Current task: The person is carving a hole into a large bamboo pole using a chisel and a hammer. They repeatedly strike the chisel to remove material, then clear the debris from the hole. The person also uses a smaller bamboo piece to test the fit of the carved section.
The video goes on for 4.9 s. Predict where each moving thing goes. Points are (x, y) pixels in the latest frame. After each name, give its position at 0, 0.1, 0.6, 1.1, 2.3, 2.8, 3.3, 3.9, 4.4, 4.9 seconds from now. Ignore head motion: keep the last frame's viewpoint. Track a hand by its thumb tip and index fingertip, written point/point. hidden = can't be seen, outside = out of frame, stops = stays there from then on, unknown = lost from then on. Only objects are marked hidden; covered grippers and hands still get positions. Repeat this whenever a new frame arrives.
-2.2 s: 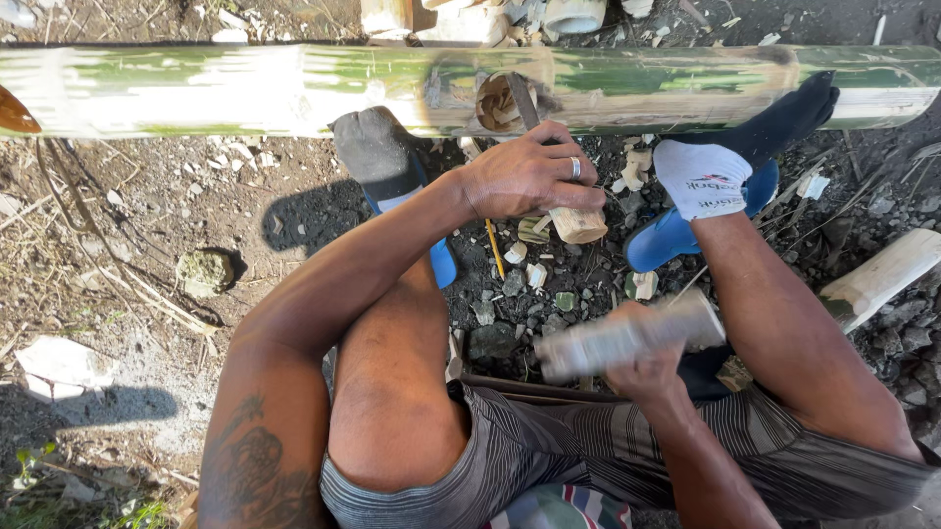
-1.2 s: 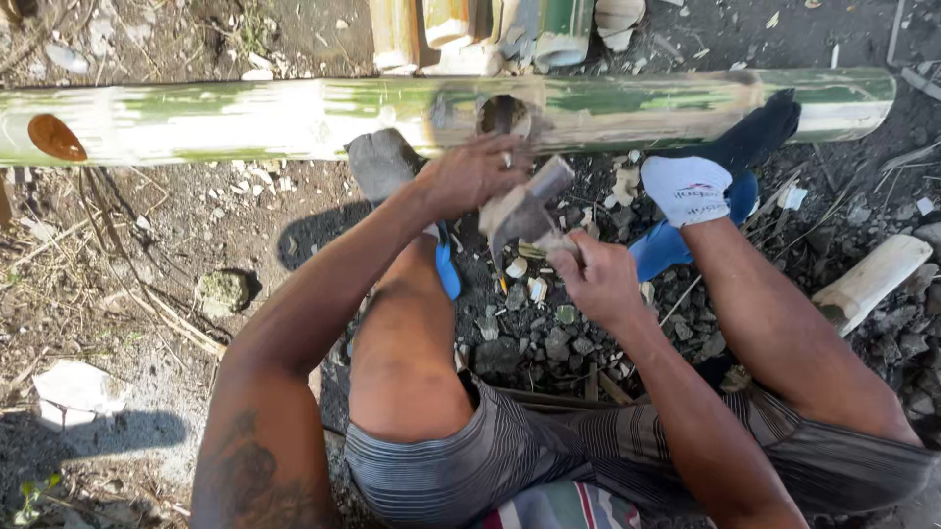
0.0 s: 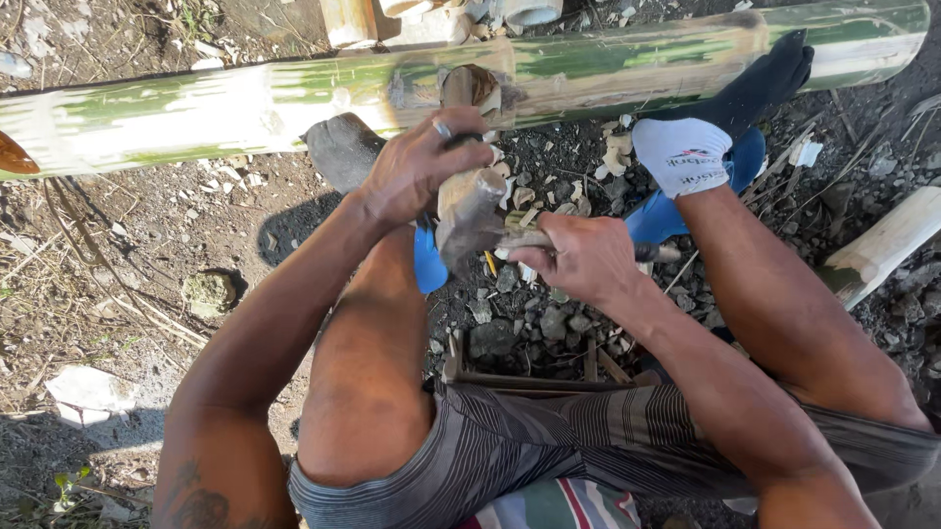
wooden-handled chisel: (463, 154) (459, 172) (463, 157) (441, 120) (487, 171) (482, 176) (488, 164) (488, 161) (469, 145) (460, 175)
claw hammer: (515, 238) (502, 276) (508, 274) (529, 255) (533, 265) (548, 290) (545, 360) (533, 345) (513, 202) (549, 205)
left hand: (467, 173)/(485, 165) (463, 167)/(479, 161) (477, 173)/(479, 132) (463, 151)/(462, 115) (467, 172)/(512, 174) (470, 169)/(510, 178) (471, 170)/(515, 172) (464, 164)/(513, 158) (462, 151)/(506, 127) (450, 177)/(481, 171)
right hand: (519, 272)/(552, 264) (508, 292)/(546, 274) (503, 266)/(528, 253) (518, 264)/(541, 242) (531, 296)/(574, 286) (531, 309)/(576, 289) (534, 324)/(565, 311) (526, 302)/(554, 294) (506, 221)/(542, 215) (553, 215)/(574, 217)

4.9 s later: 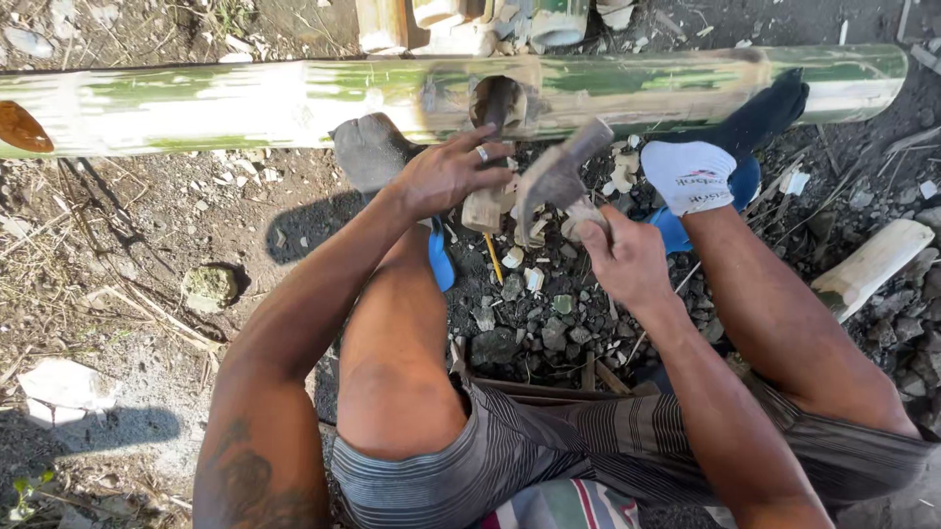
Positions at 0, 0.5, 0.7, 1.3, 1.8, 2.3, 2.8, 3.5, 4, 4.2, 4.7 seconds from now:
wooden-handled chisel: (488, 173) (496, 96) (483, 128) (471, 34) (246, 168) (343, 219) (356, 193) (343, 183) (333, 174) stops
claw hammer: (579, 209) (543, 155) (578, 180) (568, 110) (541, 218) (548, 234) stops
left hand: (477, 175)/(510, 172) (514, 116)/(523, 67) (484, 141)/(507, 101) (487, 52)/(474, 32) (255, 157)/(231, 142) (360, 218)/(336, 208) (354, 194)/(338, 174) (448, 60)/(444, 50) (446, 58)/(442, 47) stops
right hand: (580, 219)/(598, 223) (541, 177)/(558, 175) (579, 187)/(579, 199) (574, 132)/(581, 148) (536, 226)/(554, 207) (515, 112)/(511, 95) (516, 122)/(520, 124) (545, 64)/(538, 60) (517, 118)/(518, 123) (522, 114)/(520, 126) (522, 99)/(516, 96)

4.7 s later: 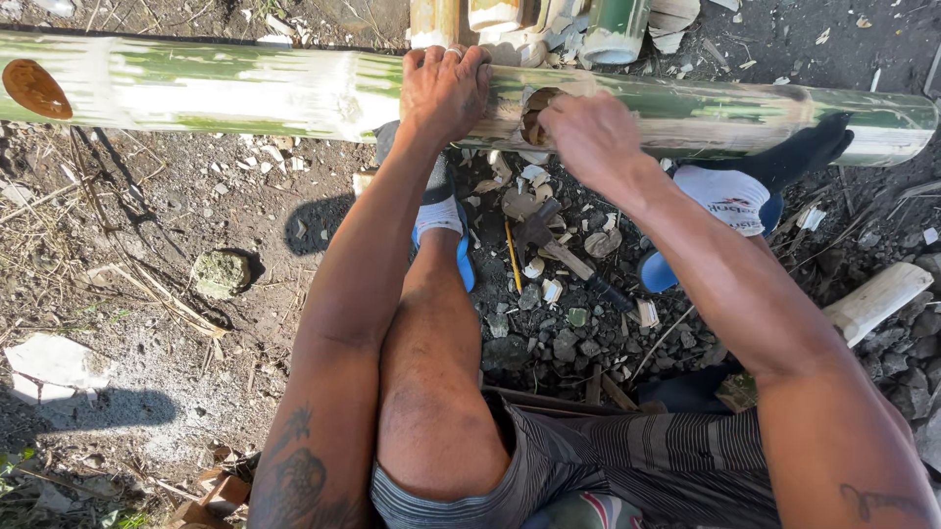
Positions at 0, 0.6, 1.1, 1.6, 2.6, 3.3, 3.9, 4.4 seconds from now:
claw hammer: (573, 263) (573, 263) (573, 263) (573, 263) (573, 263) (573, 263) (585, 246) (592, 236)
short green bamboo piece: (615, 29) (615, 29) (615, 29) (615, 29) (615, 29) outside (594, 151) (738, 137)
handful of bamboo chips: (541, 118) hidden hidden (534, 120) (665, 5) hidden hidden hidden
left hand: (484, 68)/(478, 59) (485, 64)/(480, 55) (477, 73)/(472, 63) (477, 72)/(473, 62) (481, 68)/(475, 56) (480, 69)/(474, 50) (537, 79)/(620, 11) (750, 244)/(723, 53)
right hand: (563, 124)/(555, 120) (545, 135)/(538, 114) (532, 141)/(532, 135) (536, 148)/(535, 141) (658, 31)/(653, 14) (610, 10)/outside (651, 265)/(589, 264) (590, 214)/(578, 210)

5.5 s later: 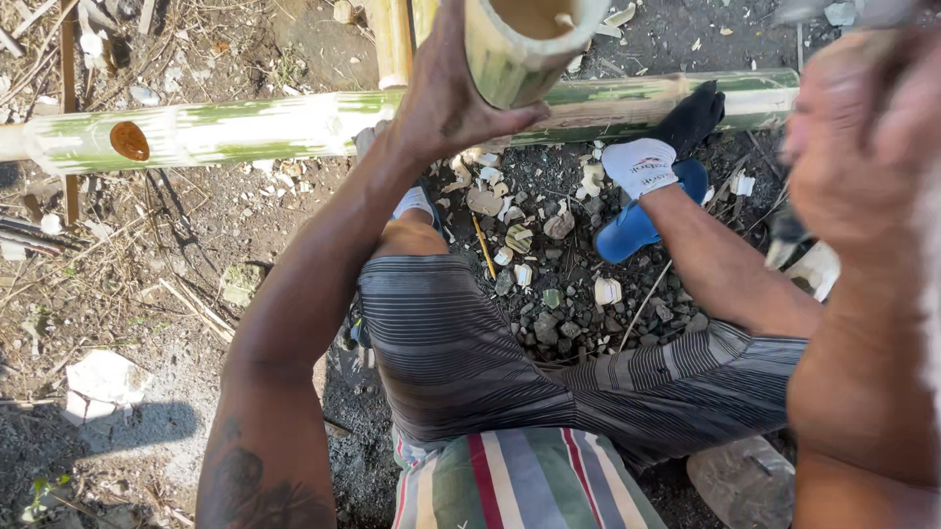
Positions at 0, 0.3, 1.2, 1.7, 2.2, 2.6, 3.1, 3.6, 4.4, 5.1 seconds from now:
claw hammer: (838, 103) (640, 69) (564, 234) (535, 226) stops
short green bamboo piece: (515, 51) (506, 67) (571, 121) (294, 53) (447, 33) (483, 41) (475, 52) (467, 64) stops
short yellow-green bamboo piece: (425, 18) (425, 18) (425, 18) (425, 18) (425, 18) (402, 19) (431, 17) (598, 77) (632, 123) (580, 139)
left hand: (545, 114)/outside (543, 127)/outside (600, 182)/(563, 26) (385, 139)/outside (422, 93)/(399, 45) (451, 63)/(413, 27) (447, 54)/(420, 46) (424, 156)/(419, 100) (395, 189)/(387, 157) (417, 210)/(415, 169)
right hand: (784, 88)/(800, 76) (663, 130)/(701, 108) (556, 242)/(571, 234) (582, 147)/(497, 190) (440, 24)/(456, 14) (460, 2)/outside (453, 41)/(467, 25) (582, 108)/(625, 79) (607, 145)/(673, 100) (571, 140)/(602, 113)

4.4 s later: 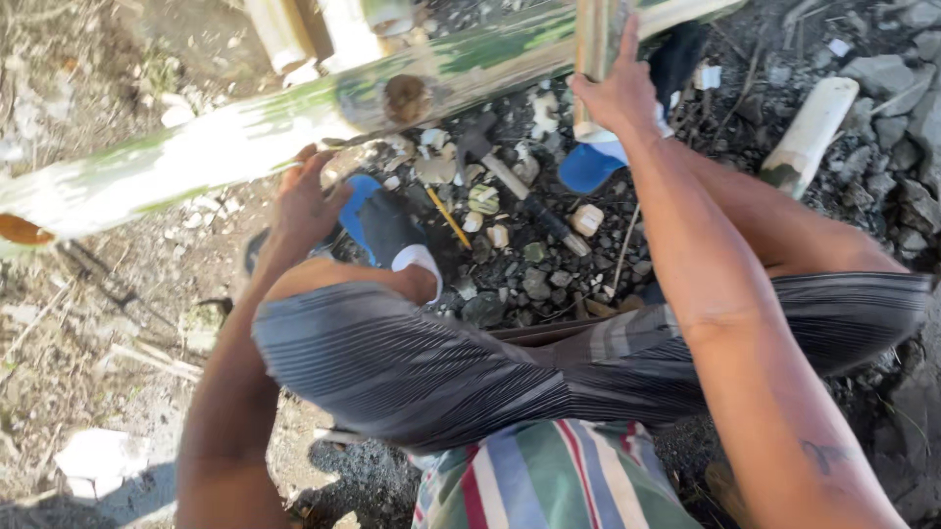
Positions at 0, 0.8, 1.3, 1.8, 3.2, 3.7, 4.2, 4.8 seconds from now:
long green bamboo pole with holes: (360, 106) (360, 106) (360, 106) (360, 106) (360, 106) (319, 128) (398, 128) (397, 144)
short yellow-green bamboo piece: (600, 51) (543, 88) (547, 109) (547, 109) (514, 95) (521, 79) (604, 79) (613, 82)
low wooden stool: (544, 332) (544, 332) (544, 332) (563, 353) (649, 330) stops
left hand: (347, 190)/(328, 155) (379, 205)/(365, 159) (346, 224)/(335, 192) (356, 260)/(343, 239) (529, 104)/(496, 85) (514, 119)/(466, 56) (621, 121)/(550, 85) (620, 117)/(579, 88)
right hand: (575, 82)/(643, 12) (532, 91)/(562, 49) (693, 189)/(715, 165) (742, 235)/(749, 235) (755, 132)/(755, 130) (712, 59)/(706, 63) (848, 51)/(841, 56) (597, 81)/(615, 71)

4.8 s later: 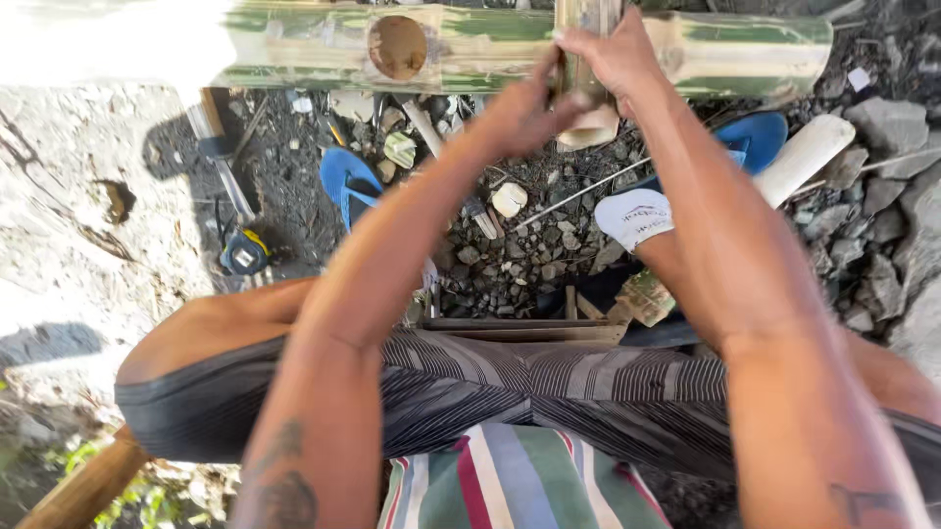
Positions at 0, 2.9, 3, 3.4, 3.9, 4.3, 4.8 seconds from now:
short yellow-green bamboo piece: (587, 51) (467, 21) (497, 45) (658, 35) (692, 31) (627, 46) (613, 46)
yellow pencil: (377, 193) (377, 193) (367, 186) (326, 159) (328, 162) (415, 130) (542, 84)
left hand: (583, 99)/(550, 45) (523, 69)/outside (553, 97)/outside (374, 153)/(365, 163) (352, 181)/(339, 175) (513, 25)/outside (615, 71)/(599, 21)
right hand: (572, 42)/(599, 29) (544, 204)/(570, 152) (525, 156)/(584, 69) (606, 96)/(775, 4) (593, 90)/(735, 6) (554, 126)/outside (553, 74)/outside

